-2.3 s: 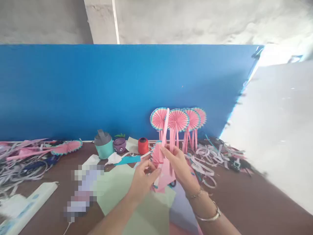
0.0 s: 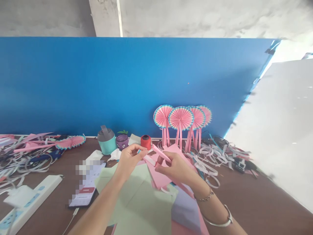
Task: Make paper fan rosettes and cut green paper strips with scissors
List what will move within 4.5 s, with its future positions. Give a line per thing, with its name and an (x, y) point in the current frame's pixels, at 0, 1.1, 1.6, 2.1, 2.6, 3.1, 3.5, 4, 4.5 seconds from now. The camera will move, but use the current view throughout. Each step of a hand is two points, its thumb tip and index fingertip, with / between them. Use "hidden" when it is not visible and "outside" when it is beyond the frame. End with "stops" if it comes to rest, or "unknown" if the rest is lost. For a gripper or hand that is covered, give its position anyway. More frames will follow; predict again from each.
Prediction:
left hand: (147, 150)/(145, 152) (142, 146)/(138, 141) (142, 147)/(141, 147) (142, 148)/(139, 145) (150, 158)/(149, 161) (153, 158)/(152, 160) stops
right hand: (159, 167)/(160, 169) (157, 161)/(161, 164) (156, 164)/(155, 162) (158, 167)/(158, 166) (159, 163)/(158, 164) (158, 163)/(156, 162) stops

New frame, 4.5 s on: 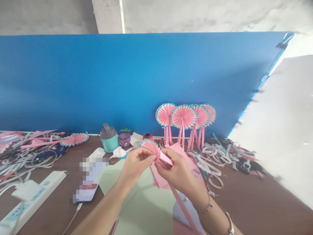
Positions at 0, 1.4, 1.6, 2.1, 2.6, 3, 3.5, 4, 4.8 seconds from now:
pink pleated paper fan with blue rim and handles: (155, 152) (155, 152) (154, 152) (155, 153) (153, 153) (158, 150) (168, 142) (160, 149) (153, 158)
left hand: (156, 157)/(154, 158) (154, 159)/(154, 158) (152, 158)/(152, 159) (154, 159)/(154, 160) (151, 162)/(153, 162) (146, 151)/(148, 153) (137, 144)/(133, 138) (148, 161)/(155, 154) (143, 158)/(152, 158)
right hand: (160, 163)/(157, 160) (158, 163)/(157, 161) (157, 163)/(157, 161) (161, 163)/(159, 161) (161, 164)/(158, 163) (163, 160)/(163, 158) (164, 149)/(169, 149) (153, 157)/(158, 157) (173, 162)/(172, 166)

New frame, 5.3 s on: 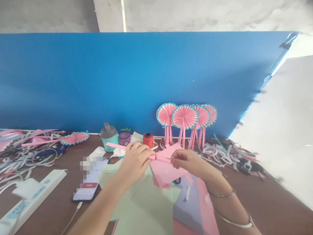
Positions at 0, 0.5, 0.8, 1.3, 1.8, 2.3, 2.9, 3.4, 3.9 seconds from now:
left hand: (150, 156)/(155, 158) (151, 156)/(157, 158) (151, 156)/(157, 157) (151, 157)/(158, 158) (152, 157)/(158, 158) (153, 158)/(159, 158) (153, 157)/(158, 157) (153, 155)/(156, 150) (154, 155)/(155, 150)
right hand: (174, 162)/(173, 165) (176, 162)/(175, 166) (176, 163)/(175, 166) (175, 162)/(174, 165) (174, 163)/(174, 165) (172, 160)/(176, 163) (171, 159)/(178, 162) (172, 156)/(157, 149) (165, 157)/(152, 148)

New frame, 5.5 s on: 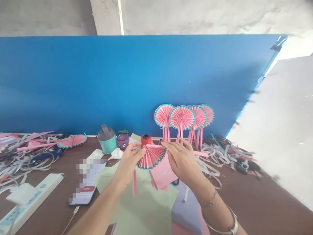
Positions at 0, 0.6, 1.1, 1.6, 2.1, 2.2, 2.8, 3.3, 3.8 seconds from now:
pink pleated paper fan with blue rim and handles: (150, 155) (148, 154) (141, 139) (143, 137) (143, 141) (144, 142) (147, 137) stops
left hand: (147, 147)/(145, 147) (141, 157)/(139, 161) (140, 148)/(141, 145) (131, 143)/(143, 143) (144, 151)/(142, 152) (145, 151)/(143, 153) (147, 148)/(146, 150) (151, 151)/(154, 162) (153, 150)/(154, 165)
right hand: (172, 152)/(160, 146) (173, 160)/(170, 166) (152, 158)/(150, 162) (157, 153)/(153, 157) (155, 156)/(155, 164) (155, 154)/(154, 166) (154, 155)/(152, 162) (157, 155)/(153, 162) (155, 157)/(150, 167)

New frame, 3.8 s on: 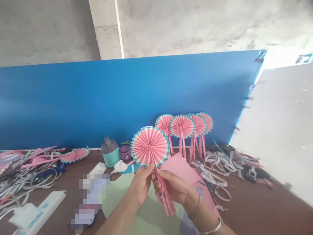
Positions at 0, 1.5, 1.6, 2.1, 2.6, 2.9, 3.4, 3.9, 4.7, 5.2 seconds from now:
pink pleated paper fan with blue rim and handles: (150, 147) (160, 152) (160, 152) (163, 155) (166, 155) (169, 152) (161, 149) (147, 142) (114, 135) (154, 148)
left hand: (155, 162)/(158, 177) (160, 169)/(160, 176) (161, 169)/(161, 177) (164, 172)/(163, 188) (168, 175)/(169, 170) (166, 177)/(167, 182) (162, 174)/(162, 181) (153, 166)/(155, 166) (132, 154)/(131, 155) (151, 174)/(151, 178)
right hand: (158, 168)/(154, 180) (163, 166)/(160, 168) (163, 166)/(160, 169) (164, 167)/(162, 170) (169, 164)/(171, 174) (172, 163)/(174, 171) (167, 161)/(169, 172) (157, 174)/(158, 184) unknown

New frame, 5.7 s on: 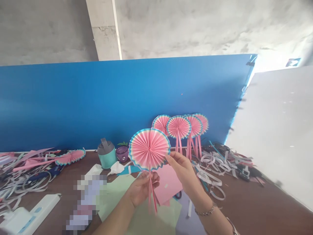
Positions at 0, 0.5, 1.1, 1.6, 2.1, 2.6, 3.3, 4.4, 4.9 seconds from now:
pink pleated paper fan with blue rim and handles: (149, 149) (150, 148) (149, 149) (149, 148) (151, 147) (150, 147) (153, 146) (154, 138) (140, 148)
left hand: (151, 175)/(151, 179) (152, 174)/(152, 177) (153, 173)/(154, 174) (154, 172)/(155, 174) (154, 172)/(154, 176) (153, 171)/(154, 174) (158, 172)/(158, 176) (160, 175)/(163, 174) (155, 169)/(157, 167)
right hand: (167, 155)/(166, 161) (163, 158)/(162, 165) (158, 161)/(159, 170) (158, 162)/(160, 172) (161, 160)/(163, 166) (154, 168)/(154, 172) (160, 168)/(158, 171) (163, 165)/(160, 158) (158, 172)/(152, 167)

